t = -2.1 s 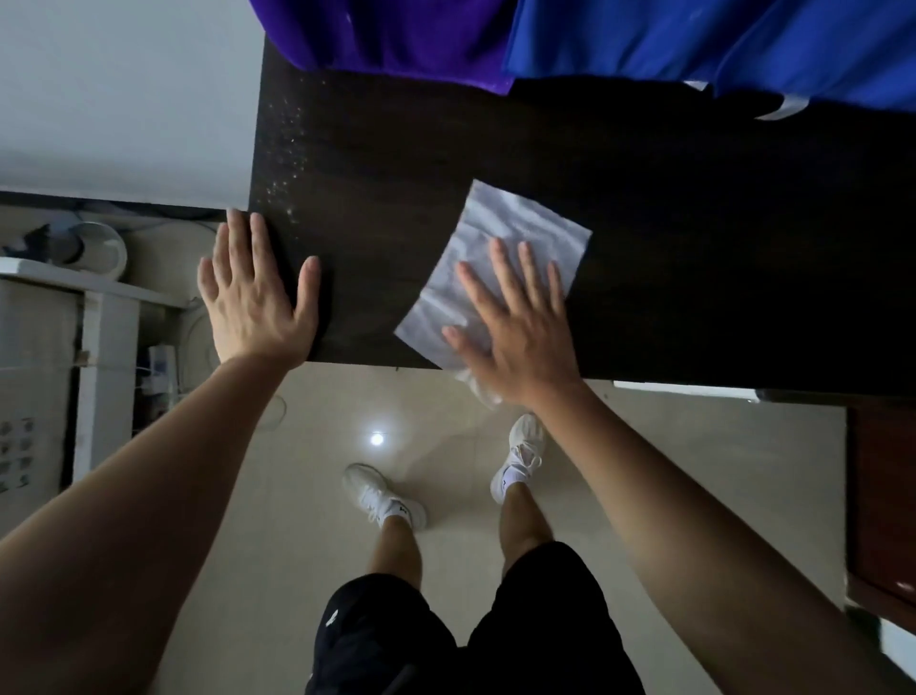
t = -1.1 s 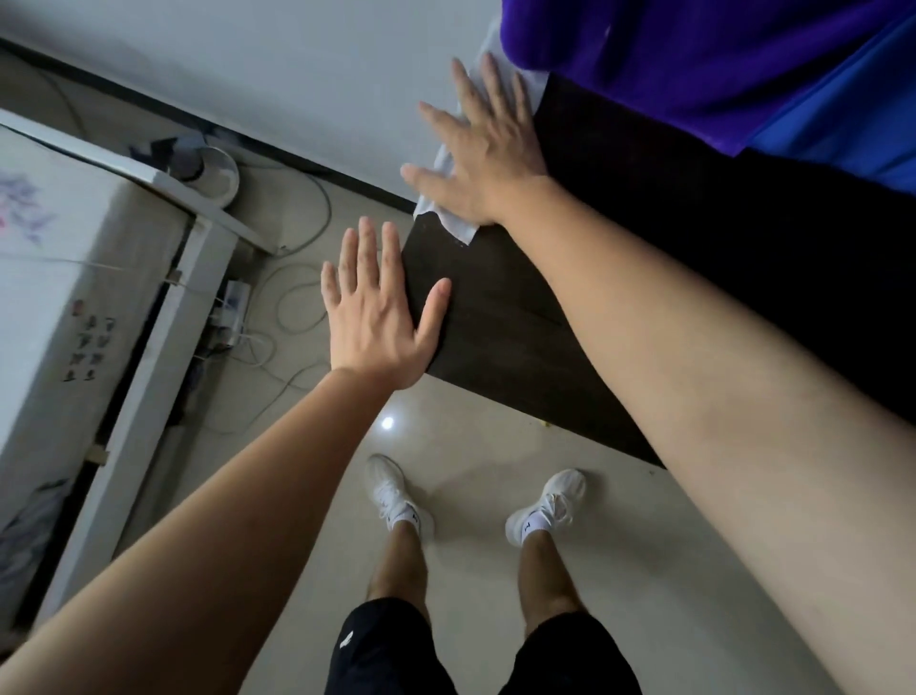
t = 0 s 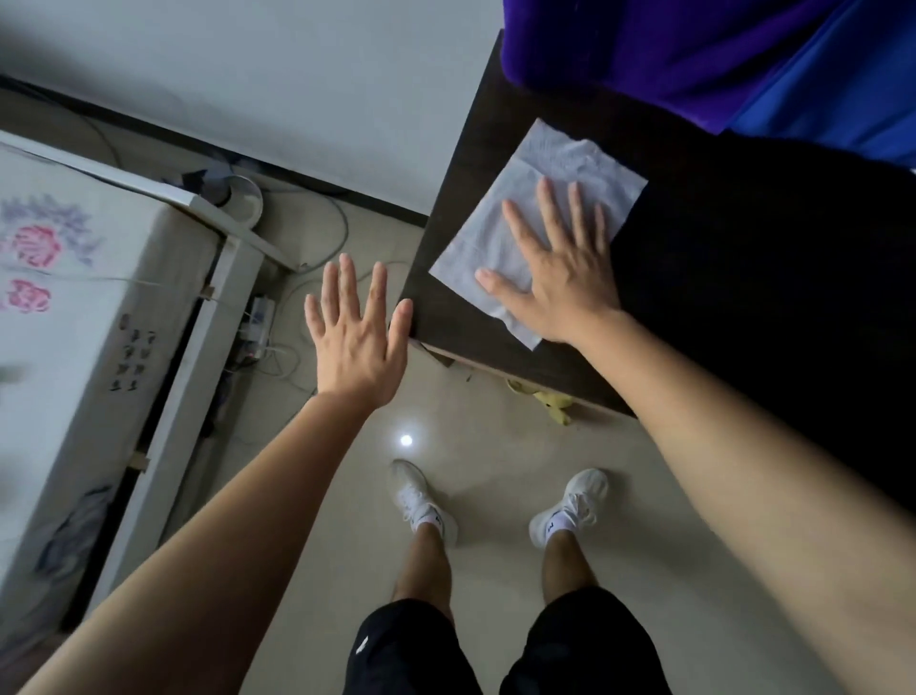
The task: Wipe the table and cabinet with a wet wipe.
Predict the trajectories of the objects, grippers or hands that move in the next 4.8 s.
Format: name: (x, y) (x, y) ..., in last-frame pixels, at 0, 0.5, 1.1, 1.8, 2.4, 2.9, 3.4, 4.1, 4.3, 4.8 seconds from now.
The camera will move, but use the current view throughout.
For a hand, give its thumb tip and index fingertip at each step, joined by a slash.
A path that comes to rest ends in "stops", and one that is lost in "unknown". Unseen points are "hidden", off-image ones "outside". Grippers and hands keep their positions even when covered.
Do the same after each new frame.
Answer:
white wet wipe: (538, 229) (524, 299) (791, 397) outside outside outside outside outside outside outside
left hand: (402, 302)/(374, 267) (369, 267)/(331, 234) (674, 307)/(647, 251) outside outside outside outside outside outside outside
right hand: (483, 270)/(512, 200) (486, 364)/(488, 304) (722, 426)/(767, 379) outside outside outside outside outside outside outside

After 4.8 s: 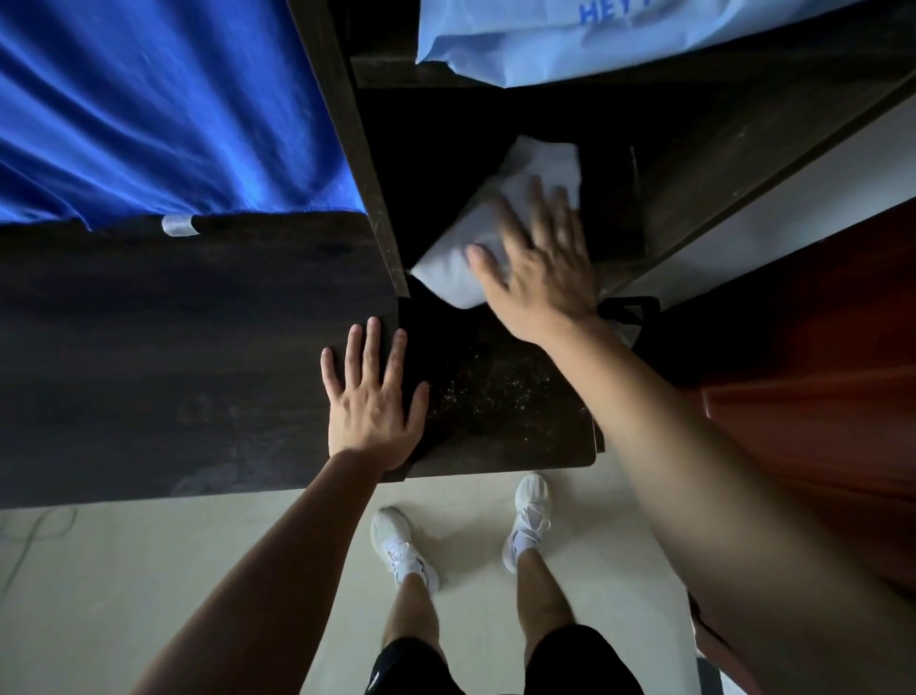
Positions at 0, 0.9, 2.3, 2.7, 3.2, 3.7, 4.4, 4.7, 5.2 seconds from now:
white wet wipe: (501, 222) (448, 221) (583, 311) (523, 430) (540, 398) (566, 406) (534, 385) (442, 370) (474, 374)
left hand: (421, 383)/(393, 331) (421, 386)/(393, 334) (444, 413)/(407, 378) (501, 478)/(470, 446) (505, 455)/(452, 435) (506, 456)/(454, 436) (504, 456)/(450, 438) (492, 472)/(432, 464) (488, 489)/(431, 466)
right hand: (479, 249)/(508, 193) (432, 263)/(437, 241) (591, 325)/(574, 280) (531, 432)/(527, 396) (537, 421)/(526, 374) (560, 445)/(543, 404) (533, 413)/(510, 375) (431, 404)/(420, 368) (458, 400)/(442, 361)

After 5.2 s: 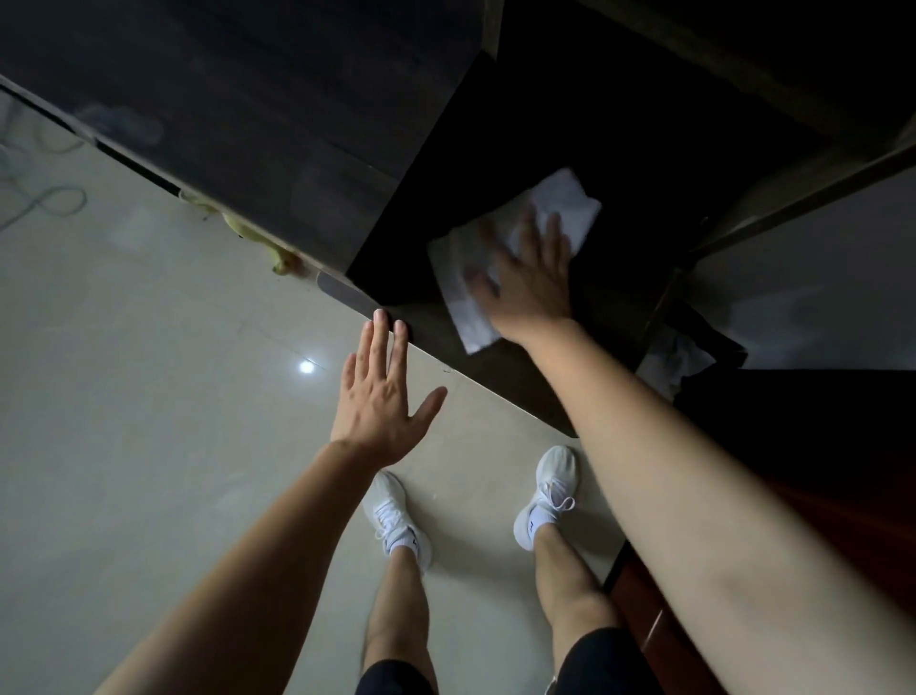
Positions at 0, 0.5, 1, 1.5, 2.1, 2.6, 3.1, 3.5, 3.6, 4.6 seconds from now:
white wet wipe: (508, 255) (504, 296) (503, 281) (468, 273) (551, 277) (579, 341) (563, 310) (528, 314) (554, 350) (681, 396)
left hand: (441, 384)/(397, 320) (438, 383)/(397, 319) (436, 382)/(395, 319) (437, 399)/(399, 322) (445, 384)/(399, 321) (480, 374)/(442, 317) (475, 377)/(444, 320) (475, 379)/(447, 321) (471, 376)/(447, 319) (666, 370)/(651, 309)
right hand: (472, 271)/(483, 218) (489, 315)/(482, 265) (486, 302)/(479, 251) (450, 300)/(454, 268) (529, 290)/(546, 238) (561, 368)/(572, 316) (549, 337)/(559, 283) (500, 360)/(514, 304) (538, 390)/(556, 341) (742, 402)/(785, 375)

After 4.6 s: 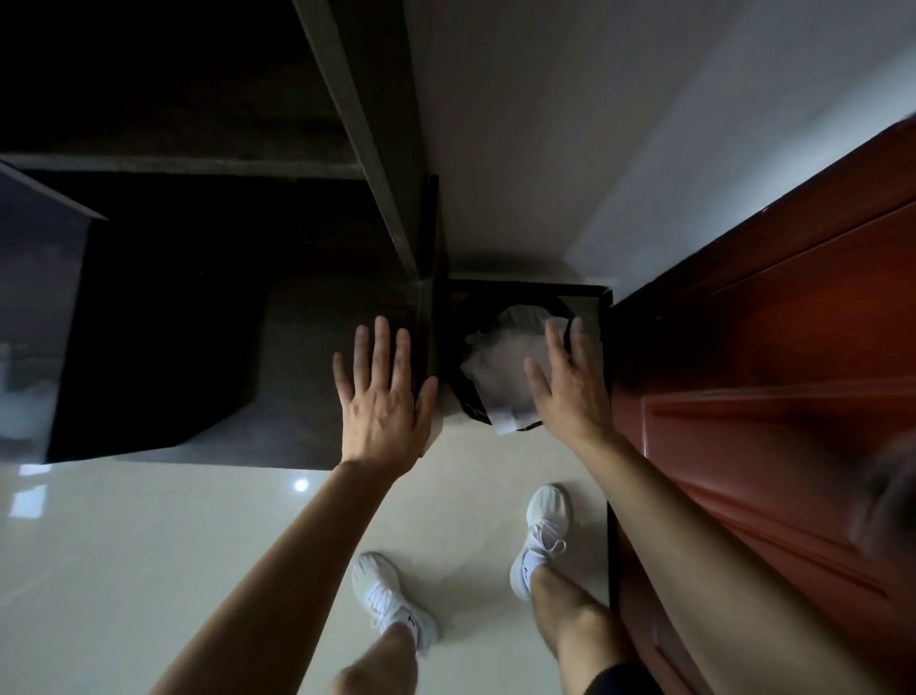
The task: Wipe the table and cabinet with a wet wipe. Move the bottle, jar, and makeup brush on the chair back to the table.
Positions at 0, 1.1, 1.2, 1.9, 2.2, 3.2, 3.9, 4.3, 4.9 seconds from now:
white wet wipe: (512, 373) hidden hidden hidden hidden hidden (521, 398) stops

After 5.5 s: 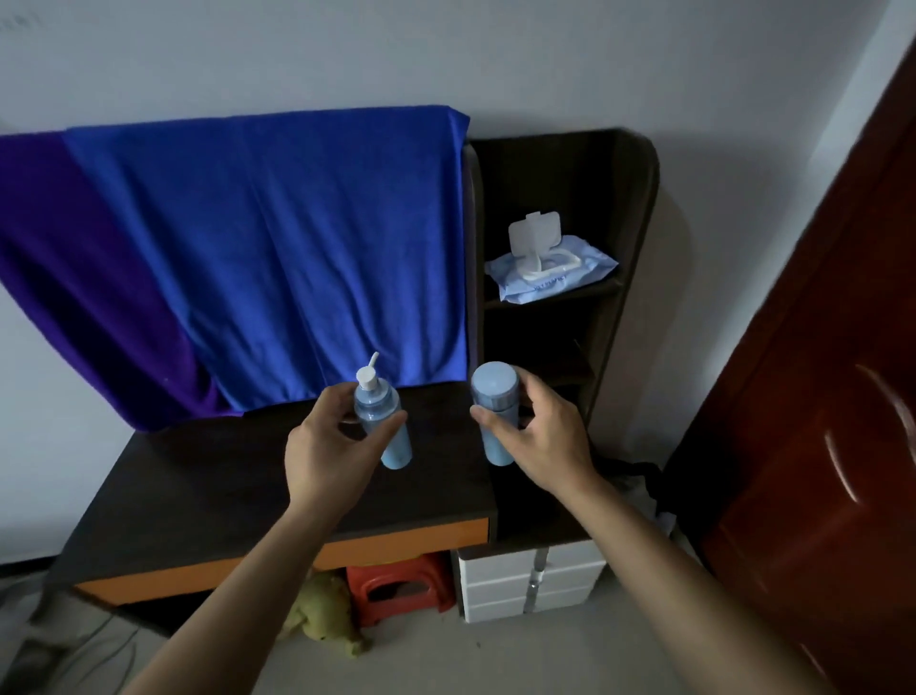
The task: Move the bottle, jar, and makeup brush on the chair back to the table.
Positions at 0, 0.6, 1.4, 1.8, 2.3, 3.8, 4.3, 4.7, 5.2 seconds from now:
light blue pump bottle: (382, 418) (405, 380) (412, 382) stops
light blue bottle with round cap: (497, 410) (459, 377) (447, 376) stops
left hand: (402, 416)/(372, 392) (411, 373)/(393, 364) (415, 373)/(401, 357) (409, 327)/(394, 291) (682, 407)/(687, 340) unknown
right hand: (476, 406)/(501, 365) (441, 368)/(465, 356) (431, 371)/(459, 350) (511, 327)/(512, 312) (847, 502)/outside unknown

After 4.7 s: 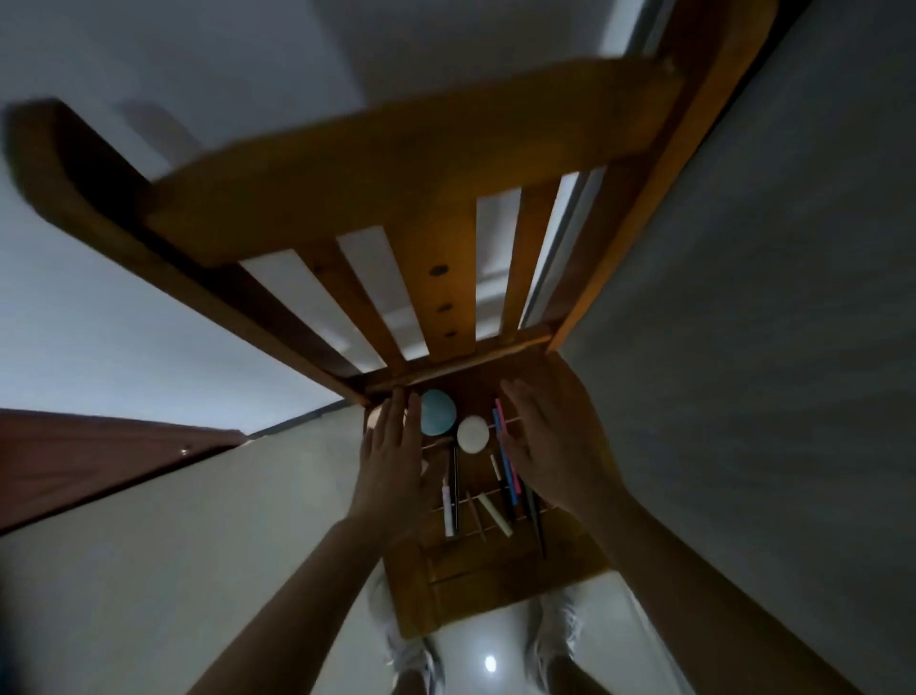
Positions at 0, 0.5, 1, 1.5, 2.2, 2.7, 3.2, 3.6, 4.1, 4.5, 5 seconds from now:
teal-lidded jar: (437, 411) (439, 410) (395, 444) hidden hidden hidden hidden hidden hidden hidden hidden
small white-lidded jar: (472, 434) (473, 430) (492, 432) hidden hidden hidden hidden hidden hidden hidden hidden
left hand: (444, 450)/(415, 387) (455, 427)/(431, 382) (421, 465)/(380, 409) unknown
right hand: (497, 427)/(506, 378) (467, 450)/(481, 407) (471, 458)/(500, 407) unknown

